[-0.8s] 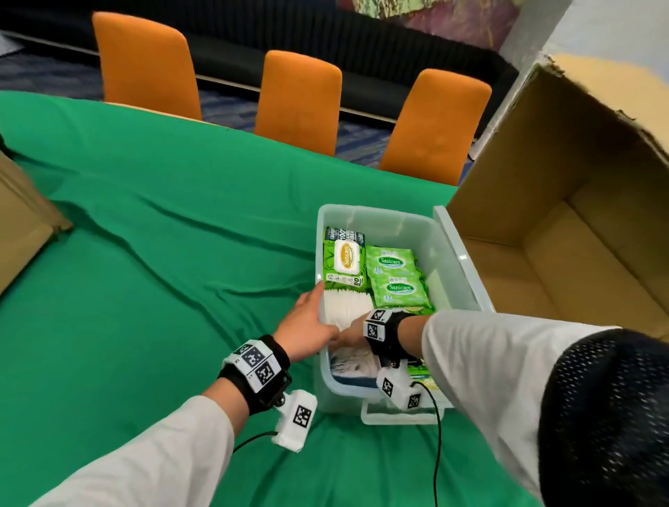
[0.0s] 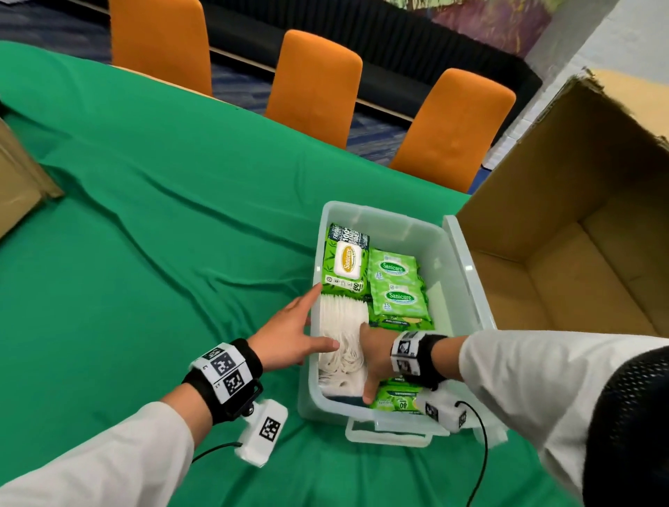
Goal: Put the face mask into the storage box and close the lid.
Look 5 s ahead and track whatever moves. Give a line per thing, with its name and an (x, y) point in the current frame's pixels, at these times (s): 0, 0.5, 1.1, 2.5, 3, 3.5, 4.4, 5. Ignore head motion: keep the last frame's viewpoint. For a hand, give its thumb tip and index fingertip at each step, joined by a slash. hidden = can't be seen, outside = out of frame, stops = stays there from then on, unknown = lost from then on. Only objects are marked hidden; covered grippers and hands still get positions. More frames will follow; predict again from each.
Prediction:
clear plastic storage box: (389, 319) (389, 319) (389, 319) (389, 319) (389, 319) (389, 319) (375, 334) (294, 317)
clear plastic box lid: (473, 305) (473, 305) (473, 305) (444, 321) (424, 328) (414, 318) (408, 301) (302, 277)
left hand: (339, 345)/(322, 281) (338, 354)/(323, 282) (369, 319)/(366, 283) (339, 320)/(331, 295) (337, 333)/(318, 321) (357, 207)/(342, 188) (315, 199)/(311, 203) (165, 284)/(150, 289)
right hand: (363, 405)/(366, 336) (362, 408)/(361, 339) (537, 336)/(532, 338) (453, 414)/(465, 412) (456, 420)/(428, 410) (426, 398)/(425, 391) (490, 377)/(474, 353) (408, 285)/(393, 283)

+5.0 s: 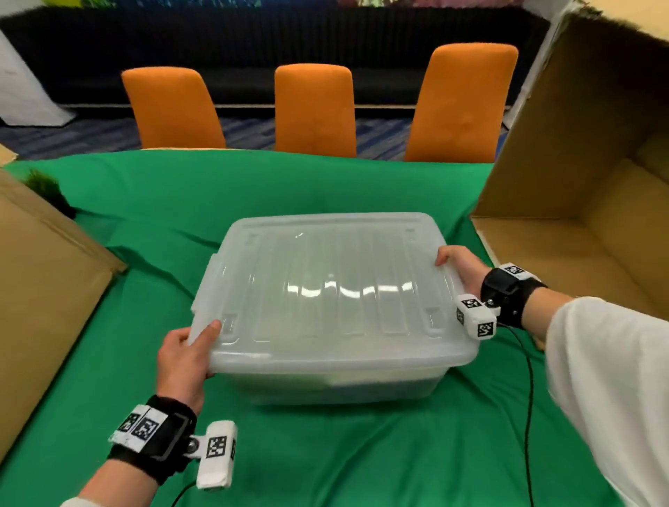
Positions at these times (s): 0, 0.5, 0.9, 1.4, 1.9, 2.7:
clear plastic box lid: (334, 290) (330, 301) (330, 304) (330, 303) (331, 301) (328, 291)
left hand: (217, 324)/(206, 331) (195, 292)/(192, 300) (225, 304)/(230, 319) (225, 300)/(216, 293) (225, 311)/(220, 297) (225, 302)/(216, 290)
right hand: (440, 273)/(427, 274) (438, 289)/(439, 299) (445, 298)/(438, 310) (443, 297)/(458, 292) (439, 307)/(443, 304) (440, 298)/(444, 295)

